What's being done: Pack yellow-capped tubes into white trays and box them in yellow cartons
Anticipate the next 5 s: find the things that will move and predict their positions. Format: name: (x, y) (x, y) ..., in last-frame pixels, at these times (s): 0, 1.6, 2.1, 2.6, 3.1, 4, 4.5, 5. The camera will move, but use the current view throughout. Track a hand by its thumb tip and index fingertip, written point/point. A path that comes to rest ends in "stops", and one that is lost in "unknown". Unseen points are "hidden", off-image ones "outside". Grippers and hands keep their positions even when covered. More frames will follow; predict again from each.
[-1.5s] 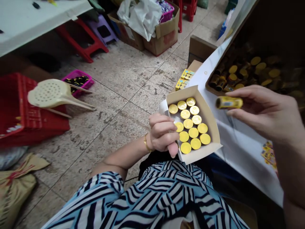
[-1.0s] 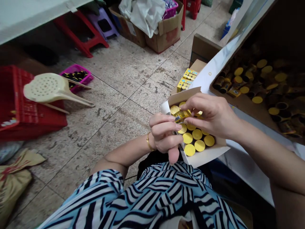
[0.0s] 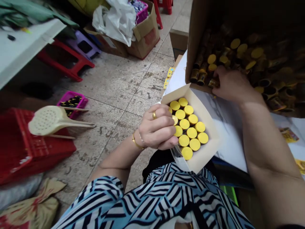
white carton with window lid: (190, 128) hidden hidden (183, 142) (188, 130) (197, 126) (190, 126) (187, 121)
yellow-capped tube: hidden hidden hidden (166, 108) (180, 97) (190, 90) (189, 91) (187, 90)

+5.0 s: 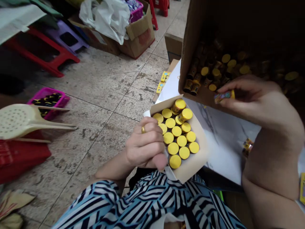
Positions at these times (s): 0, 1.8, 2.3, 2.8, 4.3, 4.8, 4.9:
white carton with window lid: (178, 138) (183, 131) (181, 133) (184, 132) (178, 134) (172, 134) (171, 135)
yellow-capped tube: (179, 106) (185, 101) (184, 103) (185, 101) (177, 102) (173, 104) (172, 104)
yellow-capped tube: (185, 116) (185, 112) (184, 113) (184, 112) (183, 109) (178, 113) (177, 113)
yellow-capped tube: (225, 97) (193, 118) (192, 119) (193, 117) hidden (183, 121) (184, 121)
yellow-capped tube: hidden hidden (201, 141) (200, 142) (194, 142) (189, 145) (190, 145)
left hand: (166, 167)/(161, 152) (175, 149)/(165, 140) (178, 142)/(164, 142) (175, 141)/(163, 144) (174, 142)/(159, 145) (171, 143)/(157, 145) (170, 144)/(156, 147)
right hand: (223, 101)/(222, 92) (211, 101)/(209, 98) (206, 147)/(203, 140) (198, 147)/(201, 137) (178, 122)/(179, 112) (186, 155)/(172, 149) (179, 160)/(172, 159)

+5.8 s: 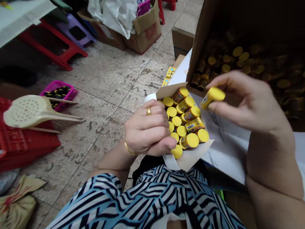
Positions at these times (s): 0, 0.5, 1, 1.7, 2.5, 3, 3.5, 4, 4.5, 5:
white carton with window lid: (183, 127) (182, 127) (181, 126) (198, 112) (199, 110) (185, 118) (187, 112) (187, 113) (199, 124) (199, 118)
yellow-capped tube: (181, 95) (182, 94) (181, 92) (199, 82) (198, 79) (184, 84) (187, 81) (187, 81) (196, 83) (206, 85)
yellow-capped tube: (186, 104) (187, 104) (186, 103) (203, 91) (204, 88) (199, 89) (194, 89) (194, 89) (202, 92) (211, 95)
yellow-capped tube: (192, 114) (193, 113) (191, 112) (211, 100) (212, 97) (207, 97) (202, 97) (200, 98) (208, 102) (215, 105)
yellow-capped tube: (195, 125) (200, 122) (199, 121) (216, 110) (218, 106) (212, 106) (207, 107) (206, 108) (213, 111) (220, 115)
yellow-capped tube: (203, 135) (203, 134) (203, 133) (220, 122) (222, 117) (217, 117) (211, 117) (210, 119) (216, 123) (223, 127)
yellow-capped tube: (190, 141) (192, 143) (192, 141) (208, 127) (211, 124) (201, 128) (201, 126) (199, 127) (213, 135) (211, 134)
yellow-capped tube: (212, 98) (188, 130) (188, 129) (203, 115) (206, 112) (194, 117) (196, 115) (194, 115) (205, 124) (208, 122)
yellow-capped tube: hidden hidden hidden (198, 103) (199, 101) (195, 103) (191, 105) (189, 105) (195, 108) (202, 111)
yellow-capped tube: hidden hidden hidden hidden (234, 72) (191, 91) (182, 97) (183, 95) (191, 98) (198, 100)
yellow-capped tube: hidden hidden hidden hidden hidden hidden hidden hidden (190, 96) (193, 90)
left hand: (179, 144)/(165, 139) (179, 139)/(166, 139) (180, 138)/(167, 138) (192, 113)/(175, 118) (195, 114)/(181, 121) (186, 130)/(170, 134) (182, 117)/(170, 123) (183, 115)/(168, 123) (193, 130)/(178, 134) (194, 120)/(180, 125)
right hand: (213, 104)/(209, 87) (231, 89)/(233, 84) (229, 89)/(234, 89) (216, 83)/(213, 79) (230, 76)/(231, 65) (192, 100)/(195, 92) (200, 85)/(197, 73) (222, 92)/(219, 86) (187, 103)/(187, 91) (228, 81)/(231, 73)

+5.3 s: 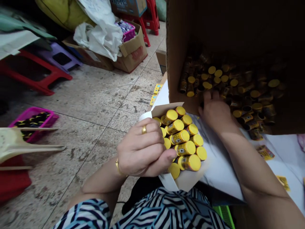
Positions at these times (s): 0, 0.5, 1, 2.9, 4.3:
white carton with window lid: (178, 146) (174, 147) (177, 151) hidden (160, 152)
yellow-capped tube: (180, 112) (176, 113) hidden hidden (157, 123)
yellow-capped tube: (186, 120) (182, 122) hidden hidden (167, 133)
yellow-capped tube: (192, 130) (188, 132) hidden hidden (175, 143)
yellow-capped tube: (197, 141) (193, 142) hidden hidden (174, 157)
yellow-capped tube: (201, 153) (196, 155) (197, 154) hidden (184, 169)
yellow-capped tube: (190, 163) (184, 165) (186, 165) hidden (171, 174)
yellow-capped tube: (185, 149) (181, 151) (182, 152) hidden (162, 162)
yellow-capped tube: (180, 137) (176, 139) (175, 141) hidden (162, 147)
yellow-capped tube: (175, 127) (171, 128) hidden hidden (156, 136)
yellow-capped tube: (169, 117) (165, 118) hidden hidden (145, 125)
yellow-capped tube: hidden (199, 102) (177, 123) hidden hidden
left hand: (174, 150)/(159, 158) (171, 152)/(154, 160) (171, 163)/(160, 165) unknown
right hand: (201, 107)/(206, 95) (197, 105)/(200, 103) (171, 131)/(176, 111) (157, 139)/(157, 140) (204, 111)/(205, 111)

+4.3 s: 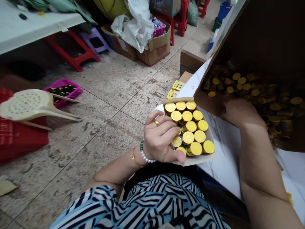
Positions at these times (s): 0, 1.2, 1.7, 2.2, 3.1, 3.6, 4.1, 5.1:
white carton with window lid: (188, 130) (182, 132) (184, 132) (185, 133) (185, 133) (183, 132) (180, 133) (177, 135)
yellow-capped tube: (191, 106) (189, 105) (189, 106) (190, 106) (190, 107) (188, 107) (184, 110) (182, 110)
yellow-capped tube: (197, 116) hidden hidden (195, 115) (195, 116) (193, 116) (190, 119) (187, 119)
yellow-capped tube: (203, 125) hidden hidden (199, 125) (198, 126) (198, 126) (195, 129) (192, 130)
yellow-capped tube: (200, 136) hidden hidden (199, 137) (198, 138) (199, 138) (196, 141) (194, 141)
yellow-capped tube: (208, 147) hidden hidden (200, 150) (200, 151) (199, 151) (197, 153) (196, 154)
yellow-capped tube: (195, 149) (187, 152) (188, 154) (188, 156) (188, 155) (188, 154) (187, 156) (186, 157)
yellow-capped tube: (188, 138) hidden hidden (188, 142) (187, 142) (189, 141) (187, 143) (184, 144)
yellow-capped tube: (191, 127) hidden hidden (187, 130) (187, 130) (187, 129) (187, 131) (182, 132)
yellow-capped tube: (187, 116) (185, 117) (185, 118) (186, 118) (186, 119) (184, 119) (181, 121) (179, 120)
yellow-capped tube: (181, 106) (179, 106) (180, 107) (180, 108) (180, 108) (178, 109) (176, 110) (173, 111)
yellow-capped tube: hidden (183, 131) (179, 131) (176, 131) (176, 132) (177, 131) (177, 131) (173, 133)
yellow-capped tube: hidden hidden hidden hidden hidden (214, 120) (199, 136) (177, 160)
left hand: (190, 166)/(181, 134) (164, 137)/(172, 134) unknown
right hand: (222, 111)/(223, 111) (184, 137)/(191, 138) (210, 93)/(212, 89) unknown

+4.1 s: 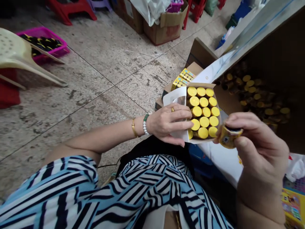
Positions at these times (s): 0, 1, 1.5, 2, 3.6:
white carton with window lid: (199, 113) (198, 114) (214, 131) (217, 136) (221, 133)
yellow-capped tube: (210, 93) (209, 91) (211, 99) (211, 109) (211, 106)
yellow-capped tube: (213, 102) (212, 101) (220, 104) (220, 112) (220, 111)
yellow-capped tube: (215, 111) (214, 111) (229, 111) (229, 116) (229, 111)
yellow-capped tube: (214, 122) (213, 121) (233, 119) (235, 123) (238, 116)
yellow-capped tube: (213, 132) (213, 131) (242, 126) (244, 127) (244, 124)
yellow-capped tube: (203, 133) (203, 133) (238, 134) (241, 136) hidden
yellow-capped tube: (204, 122) (203, 122) (229, 127) (231, 131) (232, 129)
yellow-capped tube: (206, 112) (204, 111) (221, 120) (223, 125) (225, 121)
yellow-capped tube: (203, 102) (203, 101) (214, 111) (215, 119) (216, 119)
yellow-capped tube: (201, 92) (200, 90) (205, 106) (206, 117) hidden
yellow-capped tube: (197, 111) (194, 111) (217, 128) (219, 133) (221, 133)
yellow-capped tube: (195, 125) (194, 123) (226, 136) (227, 140) (231, 138)
yellow-capped tube: (221, 116) (193, 135) (235, 143) (237, 145) (240, 141)
left hand: (182, 147)/(193, 125) (172, 95)/(178, 71) (189, 130)/(192, 112) (210, 113)/(214, 98) (203, 138)/(214, 116)

